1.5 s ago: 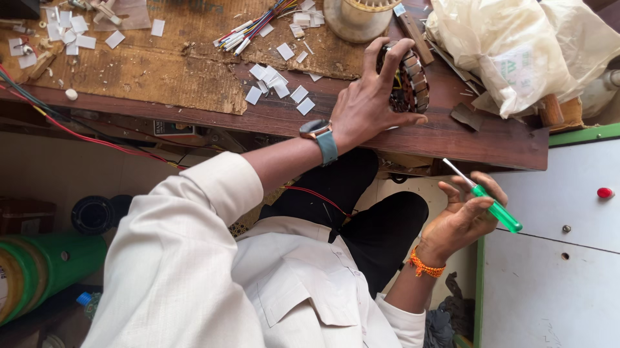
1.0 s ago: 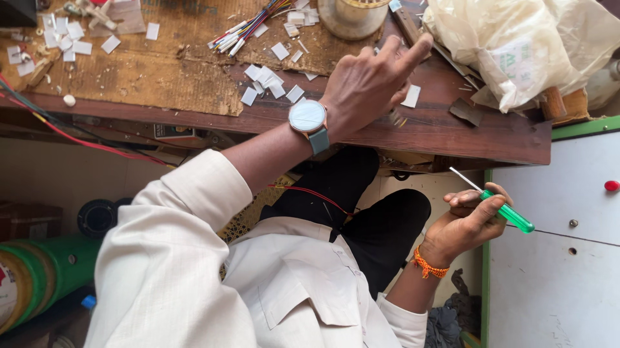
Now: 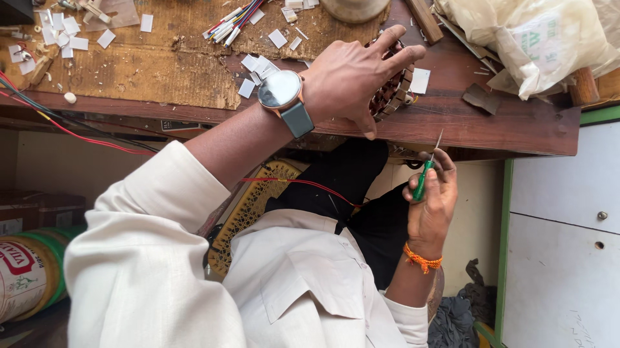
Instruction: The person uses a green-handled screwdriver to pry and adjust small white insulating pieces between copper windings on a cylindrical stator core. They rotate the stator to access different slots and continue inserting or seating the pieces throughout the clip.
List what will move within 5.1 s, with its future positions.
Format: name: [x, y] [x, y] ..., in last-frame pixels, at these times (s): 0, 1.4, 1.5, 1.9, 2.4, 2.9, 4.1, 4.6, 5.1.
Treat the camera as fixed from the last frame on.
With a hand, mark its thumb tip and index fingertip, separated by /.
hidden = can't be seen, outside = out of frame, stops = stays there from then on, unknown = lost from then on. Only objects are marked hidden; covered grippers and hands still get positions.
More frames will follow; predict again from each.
copper-wound stator with shaft: [393, 85] [365, 73] [364, 76] [366, 80] [367, 78] [364, 81] [343, 80] [331, 82] [329, 82]
green-handled screwdriver: [426, 170] [425, 240] [444, 210] [451, 158] [427, 155] [438, 175] [374, 153] [359, 140] [356, 142]
smartphone: hidden [419, 186] [430, 172] hidden hidden hidden hidden hidden hidden
left hand: [364, 140]/[416, 49] [360, 128]/[376, 29] [358, 129]/[377, 30] [358, 134]/[380, 35] [361, 133]/[379, 35] [346, 131]/[389, 56] [354, 133]/[335, 34] [341, 137]/[325, 37] [339, 138]/[327, 39]
right hand: [429, 169]/[436, 150] [437, 216]/[433, 212] [448, 189]/[443, 186] [463, 132]/[471, 130] [427, 141]/[439, 136] [439, 164]/[447, 152] [368, 151]/[370, 142] [346, 138]/[358, 121] [344, 138]/[353, 115]

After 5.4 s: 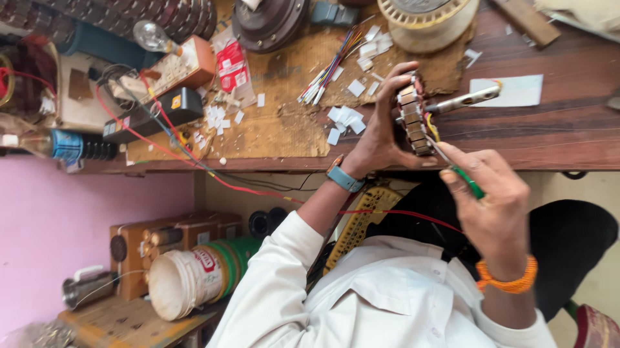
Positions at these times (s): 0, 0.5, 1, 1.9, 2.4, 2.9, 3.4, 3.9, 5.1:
copper-wound stator with shaft: [415, 115] [418, 115] [414, 102] [402, 88] [411, 96] [413, 92] [408, 91] [412, 97] [420, 103]
green-handled screwdriver: [457, 170] [466, 155] [459, 143] [426, 126] [431, 132] [450, 133] [432, 130] [427, 141] [451, 177]
left hand: [438, 167]/[411, 73] [423, 172]/[429, 72] [415, 158]/[420, 59] [410, 139]/[398, 43] [420, 146]/[413, 50] [409, 145]/[425, 47] [403, 151]/[409, 45] [424, 150]/[408, 59] [425, 159]/[424, 62]
right hand: [441, 171]/[444, 143] [456, 157]/[447, 129] [454, 145]/[448, 114] [413, 138]/[421, 104] [423, 150]/[434, 120] [450, 140]/[442, 111] [418, 146]/[428, 112] [410, 155]/[427, 122] [439, 178]/[453, 147]

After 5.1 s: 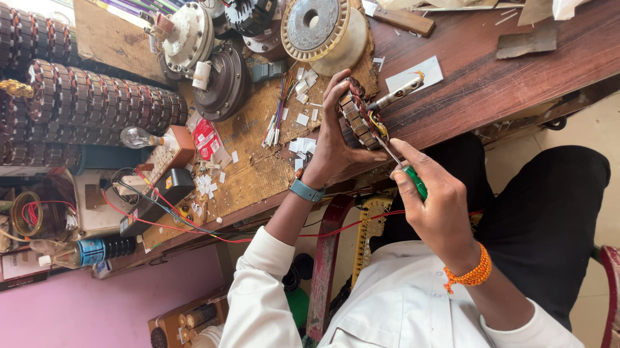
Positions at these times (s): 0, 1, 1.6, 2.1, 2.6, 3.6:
green-handled screwdriver: [405, 166] [402, 161] [398, 163] [397, 165] [395, 158] [393, 159]
left hand: [389, 160]/[347, 82] [395, 162]/[347, 86] [393, 164]/[347, 88] [394, 164]/[346, 90] [396, 159]/[361, 84] [394, 157]/[351, 91]

